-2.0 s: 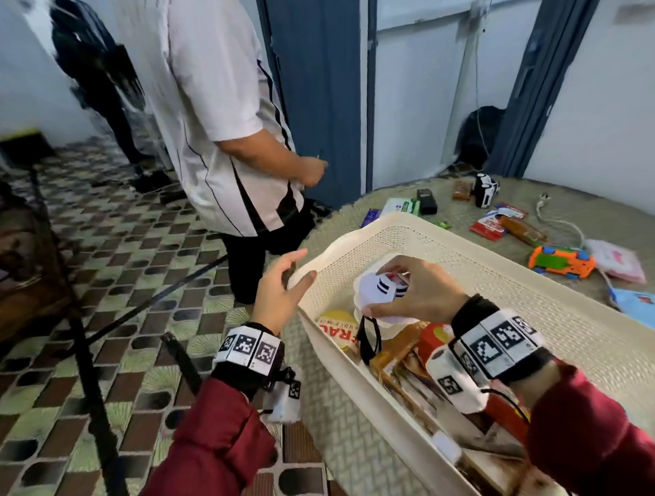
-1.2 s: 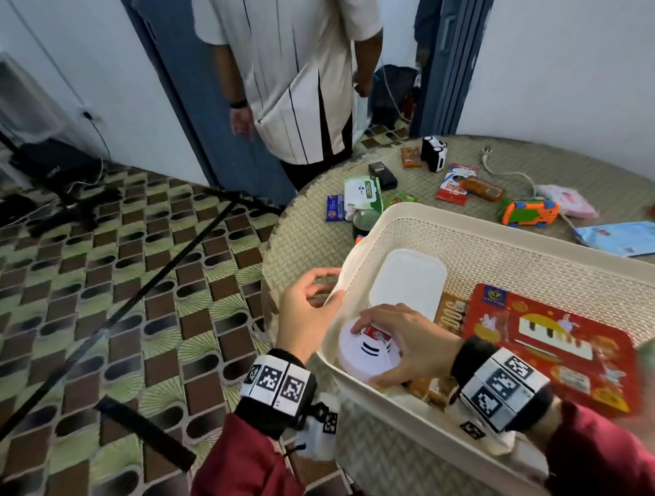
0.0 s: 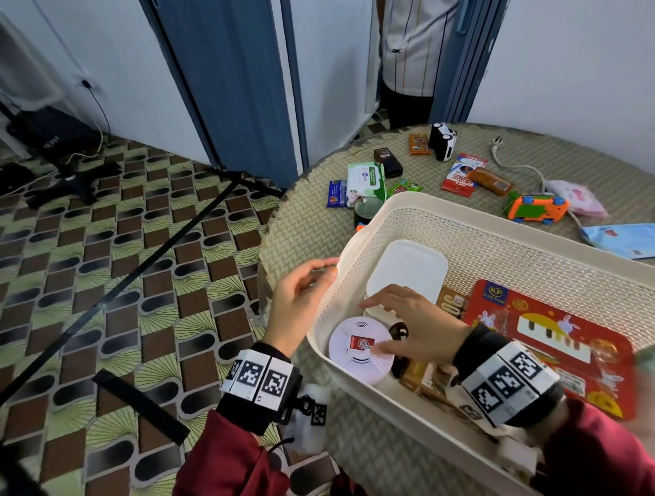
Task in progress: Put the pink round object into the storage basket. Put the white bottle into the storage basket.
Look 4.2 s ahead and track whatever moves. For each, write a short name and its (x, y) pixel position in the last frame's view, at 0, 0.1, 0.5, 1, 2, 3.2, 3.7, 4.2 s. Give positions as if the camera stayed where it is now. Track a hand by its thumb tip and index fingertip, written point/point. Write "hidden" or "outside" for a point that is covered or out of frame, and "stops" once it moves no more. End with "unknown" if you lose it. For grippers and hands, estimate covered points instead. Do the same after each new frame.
left hand: (332, 274)/(337, 264) (322, 271)/(331, 263) (220, 245)/(238, 241) (109, 274)/(123, 268) (232, 202)/(237, 199) (383, 191)/(398, 190) (382, 194)/(396, 198) (384, 196)/(395, 198)
right hand: (368, 345)/(357, 303) (369, 331)/(360, 297) (312, 249)/(307, 241) (186, 283)/(184, 281) (296, 242)/(294, 233) (357, 203)/(356, 195) (457, 232)/(470, 241) (446, 243)/(473, 261)

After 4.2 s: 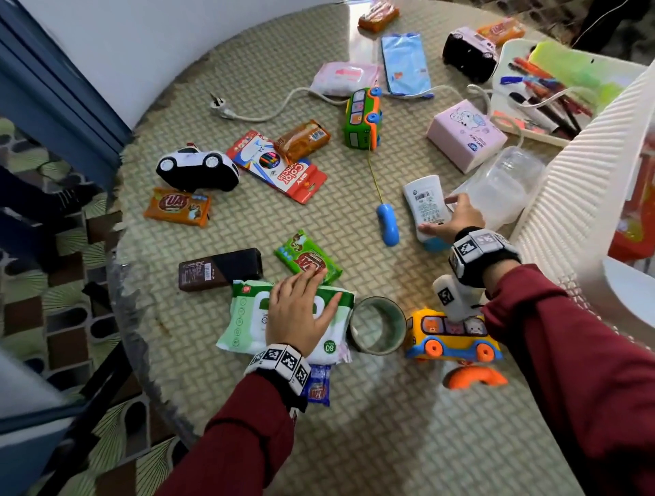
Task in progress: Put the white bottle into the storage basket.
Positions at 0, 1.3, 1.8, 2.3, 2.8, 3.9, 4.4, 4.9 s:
white bottle with blue cap: (428, 210) (644, 423) outside outside outside outside outside outside
left hand: (335, 294)/(322, 274) (430, 326)/(426, 285) outside outside outside outside outside outside
right hand: (418, 228)/(446, 206) outside unknown

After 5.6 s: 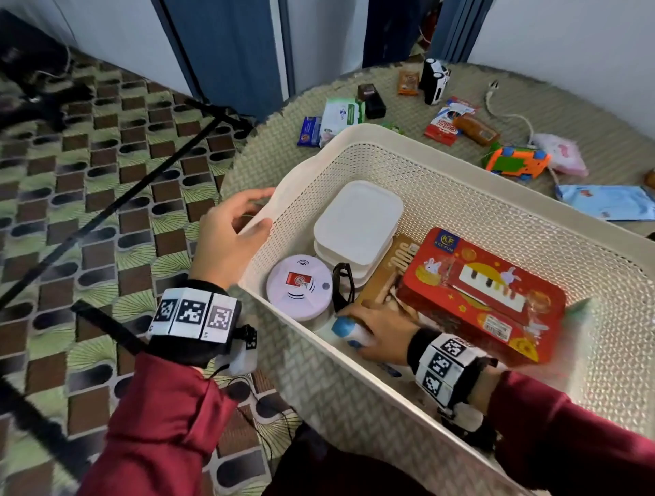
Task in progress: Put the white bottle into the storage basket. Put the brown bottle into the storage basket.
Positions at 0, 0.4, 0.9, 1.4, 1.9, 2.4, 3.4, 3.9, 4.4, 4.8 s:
white bottle with blue cap: (363, 339) (367, 343) (376, 353) (386, 363) (386, 363) hidden hidden hidden hidden hidden
left hand: (268, 222)/(274, 192) (266, 224)/(273, 191) (267, 224)/(272, 191) (261, 221)/(269, 194) (221, 248)/(233, 224) (34, 262)/(40, 246) (29, 215)/(35, 205) (81, 138)/(91, 131) (161, 98)/(172, 95) (219, 89)/(231, 90)
right hand: (355, 348)/(338, 315) (360, 361)/(342, 323) (367, 367)/(346, 326) (355, 337)/(346, 317) (304, 269)/(302, 270) (66, 223)/(76, 232) (144, 210)/(142, 214) (172, 166)/(166, 164) (212, 143)/(209, 141) (241, 148)/(236, 140)

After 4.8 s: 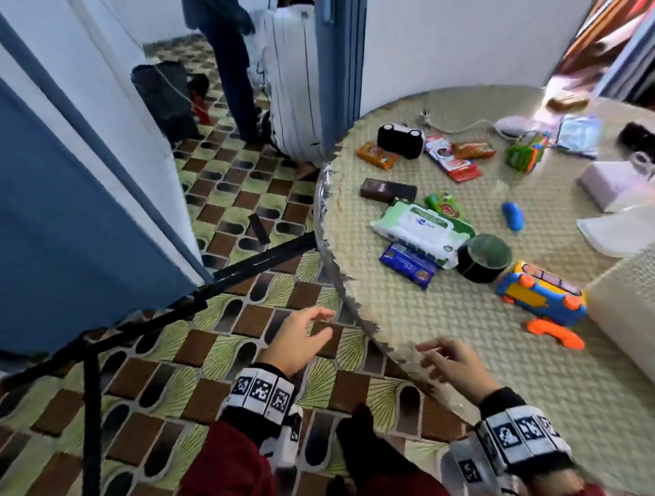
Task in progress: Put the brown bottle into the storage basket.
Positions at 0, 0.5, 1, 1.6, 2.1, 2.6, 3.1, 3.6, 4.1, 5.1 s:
dark brown rectangular bottle: (388, 191) (388, 191) (388, 191) (382, 190) (405, 145) (514, 224) outside outside outside outside
left hand: (329, 325)/(336, 310) (352, 245)/(352, 234) (363, 215)/(353, 185) (366, 220)/(355, 185) (365, 219)/(356, 186) (449, 196)/(452, 190) (605, 309)/(614, 291) outside outside outside
right hand: (429, 353)/(417, 352) (422, 276)/(410, 274) (399, 192)/(391, 191) (384, 194)/(391, 183) (397, 158)/(414, 148) (505, 225)/(532, 223) outside outside outside outside

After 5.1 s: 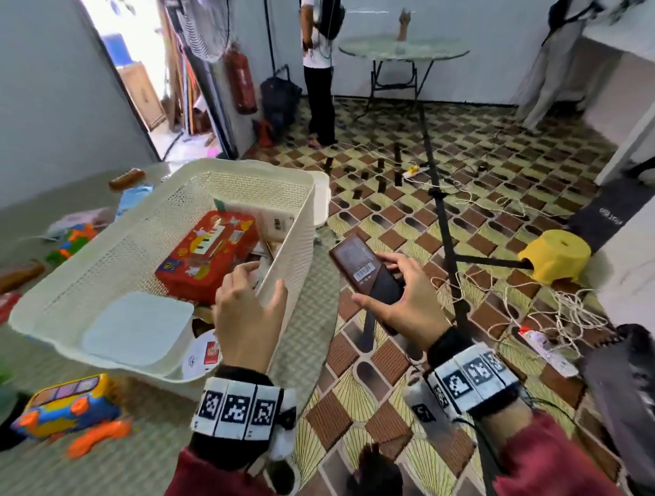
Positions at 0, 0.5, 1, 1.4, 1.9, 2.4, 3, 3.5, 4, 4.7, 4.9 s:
dark brown rectangular bottle: (368, 278) (297, 195) (223, 182) (199, 202) (202, 261) (225, 274) (265, 289) (275, 298) (278, 295) (279, 288) (279, 288)
left hand: (279, 279)/(259, 265) (287, 249)/(270, 250) (247, 232)/(237, 242) (220, 248)/(206, 265) (226, 327)/(181, 372) (235, 328)/(183, 379) (235, 331)/(183, 372) stops
right hand: (354, 300)/(374, 256) (300, 213)/(295, 181) (242, 191)/(213, 170) (217, 210)/(179, 202) (210, 273)/(196, 278) (224, 280)/(188, 285) (269, 294)/(242, 325) (275, 307)/(259, 338) (276, 305)/(270, 332) (277, 301)/(266, 333) (265, 301)/(251, 327)

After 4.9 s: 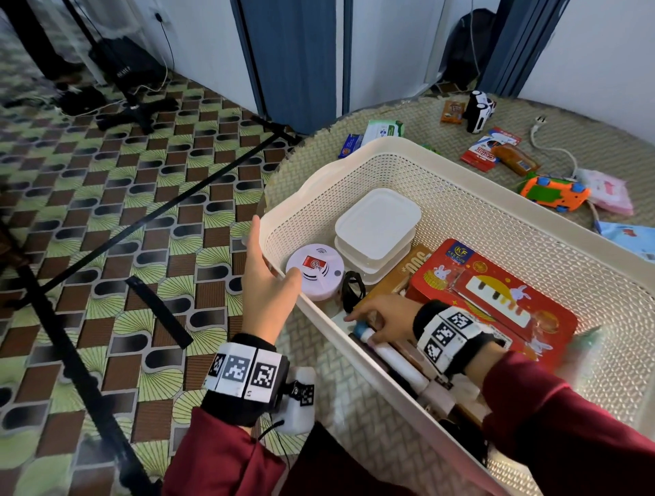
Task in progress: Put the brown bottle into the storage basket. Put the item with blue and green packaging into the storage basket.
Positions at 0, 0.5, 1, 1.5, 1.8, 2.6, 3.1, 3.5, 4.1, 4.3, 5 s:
blue snack packet: (350, 145) (350, 145) (350, 145) (350, 145) (350, 145) (350, 145) (350, 145) (350, 145) (350, 145) (352, 152) (385, 87)
left hand: (292, 268)/(257, 216) (265, 245)/(255, 219) (126, 252)/(134, 239) (73, 311)/(84, 301) (92, 281)/(97, 274) (196, 168)/(201, 167) (245, 137)/(248, 136) (298, 128)/(303, 129) (349, 147)/(359, 143) (350, 154)/(362, 150) (392, 92)/(394, 91)
right hand: (367, 339)/(345, 315) (326, 264)/(320, 259) (143, 218)/(146, 228) (158, 307)/(157, 305) (199, 277)/(201, 272) (245, 199)/(242, 193) (269, 182)/(265, 174) (300, 180)/(297, 170) (335, 163)/(336, 153) (343, 159)/(345, 150) (412, 135)/(418, 140)

